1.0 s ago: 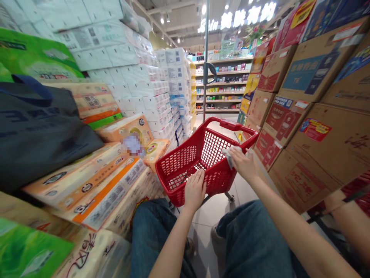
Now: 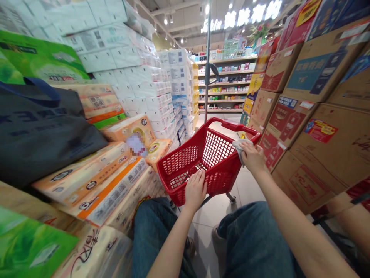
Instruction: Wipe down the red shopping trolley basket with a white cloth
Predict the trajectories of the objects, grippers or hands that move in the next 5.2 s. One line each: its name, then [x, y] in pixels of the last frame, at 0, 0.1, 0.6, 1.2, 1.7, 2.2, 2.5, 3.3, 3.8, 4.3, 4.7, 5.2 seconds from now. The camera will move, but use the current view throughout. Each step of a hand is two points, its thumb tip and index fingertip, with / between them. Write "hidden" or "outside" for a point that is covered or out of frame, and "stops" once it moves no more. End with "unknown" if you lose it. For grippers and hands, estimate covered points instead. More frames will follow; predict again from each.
white cleaning cloth: [239, 150] [234, 150] [225, 160] [210, 168] [231, 151] [234, 155] [226, 158] [218, 162] [238, 151] [208, 172] [236, 149] [224, 161]
right hand: [242, 152]/[238, 145] [235, 156]/[231, 149] [230, 163]/[224, 156] [215, 174]/[208, 166] [234, 158]/[229, 150] [238, 156]/[231, 150] [227, 161]/[222, 156] [221, 166]/[216, 160] [241, 153]/[236, 147] [215, 173]/[209, 166] [239, 154]/[234, 147] [230, 163]/[224, 156]

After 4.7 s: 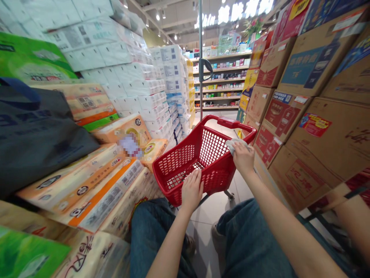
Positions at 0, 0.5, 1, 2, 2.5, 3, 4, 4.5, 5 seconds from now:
white cleaning cloth: [232, 146] [220, 159] [205, 167] [224, 153] [232, 156] [228, 157] [228, 161] [225, 166] [222, 165]
red shopping trolley: [199, 161] [200, 161] [199, 161] [200, 161] [200, 155] stops
left hand: [202, 182]/[202, 170] [203, 181]/[202, 170] [203, 181]/[202, 170] [203, 180]/[202, 170] [217, 174]/[218, 159] [216, 176]/[219, 162] unknown
right hand: [235, 151]/[230, 145] [227, 161]/[220, 154] [211, 171]/[205, 164] [231, 157]/[224, 150] [230, 162]/[233, 154] [223, 164]/[226, 157] [227, 161]/[226, 158] [226, 164]/[225, 161] [218, 165]/[218, 161]

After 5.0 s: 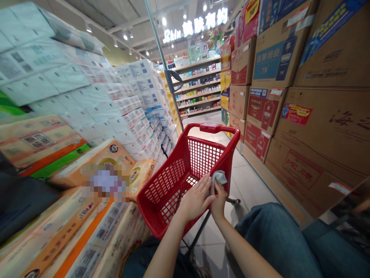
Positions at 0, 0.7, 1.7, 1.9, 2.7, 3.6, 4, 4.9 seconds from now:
white cleaning cloth: [219, 178] [222, 164] [218, 162] [217, 169] hidden [219, 173] [220, 172] [216, 176]
left hand: [215, 198]/[214, 178] [218, 186]/[215, 171] [210, 180]/[212, 168] [209, 182]/[212, 168] stops
right hand: [214, 181]/[213, 174] [222, 166]/[220, 161] [219, 164]/[216, 160] [218, 167]/[215, 163] unknown

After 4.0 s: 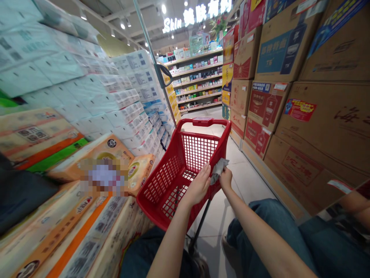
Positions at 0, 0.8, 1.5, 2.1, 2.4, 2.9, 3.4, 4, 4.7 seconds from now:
white cleaning cloth: [219, 168] [215, 171] [219, 162] [220, 170] [219, 162] [219, 165] [218, 170] [218, 173] [223, 157]
right hand: [219, 164]/[216, 163] [211, 176]/[208, 169] [221, 161]/[217, 159] [220, 167]/[218, 166] [218, 166]/[216, 161] [217, 168]/[214, 165] [216, 171]/[212, 168] [221, 172]/[218, 173] [224, 159]/[221, 154]

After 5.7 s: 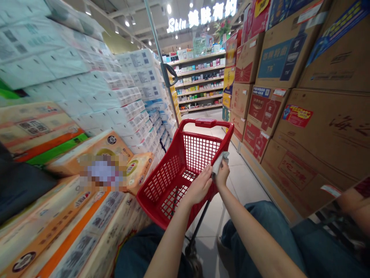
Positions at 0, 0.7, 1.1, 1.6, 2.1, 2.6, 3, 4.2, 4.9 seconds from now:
white cleaning cloth: [219, 161] [219, 170] [220, 168] [215, 172] [225, 170] [238, 156] [226, 178] [229, 154] [229, 165]
right hand: [218, 165]/[215, 161] [221, 163]/[219, 160] [221, 164]/[218, 163] [212, 175]/[211, 167] [225, 166]/[225, 160] [238, 152]/[239, 144] [229, 170]/[227, 165] [232, 152]/[233, 144] [230, 162]/[231, 154]

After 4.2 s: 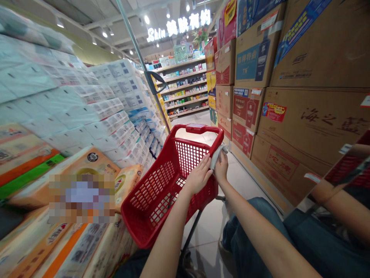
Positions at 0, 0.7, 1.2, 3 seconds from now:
white cleaning cloth: [217, 156] [218, 167] [216, 168] [220, 144]
right hand: [219, 154]/[219, 146] [218, 164]/[218, 156] [216, 164]/[217, 156] [220, 140]/[223, 132]

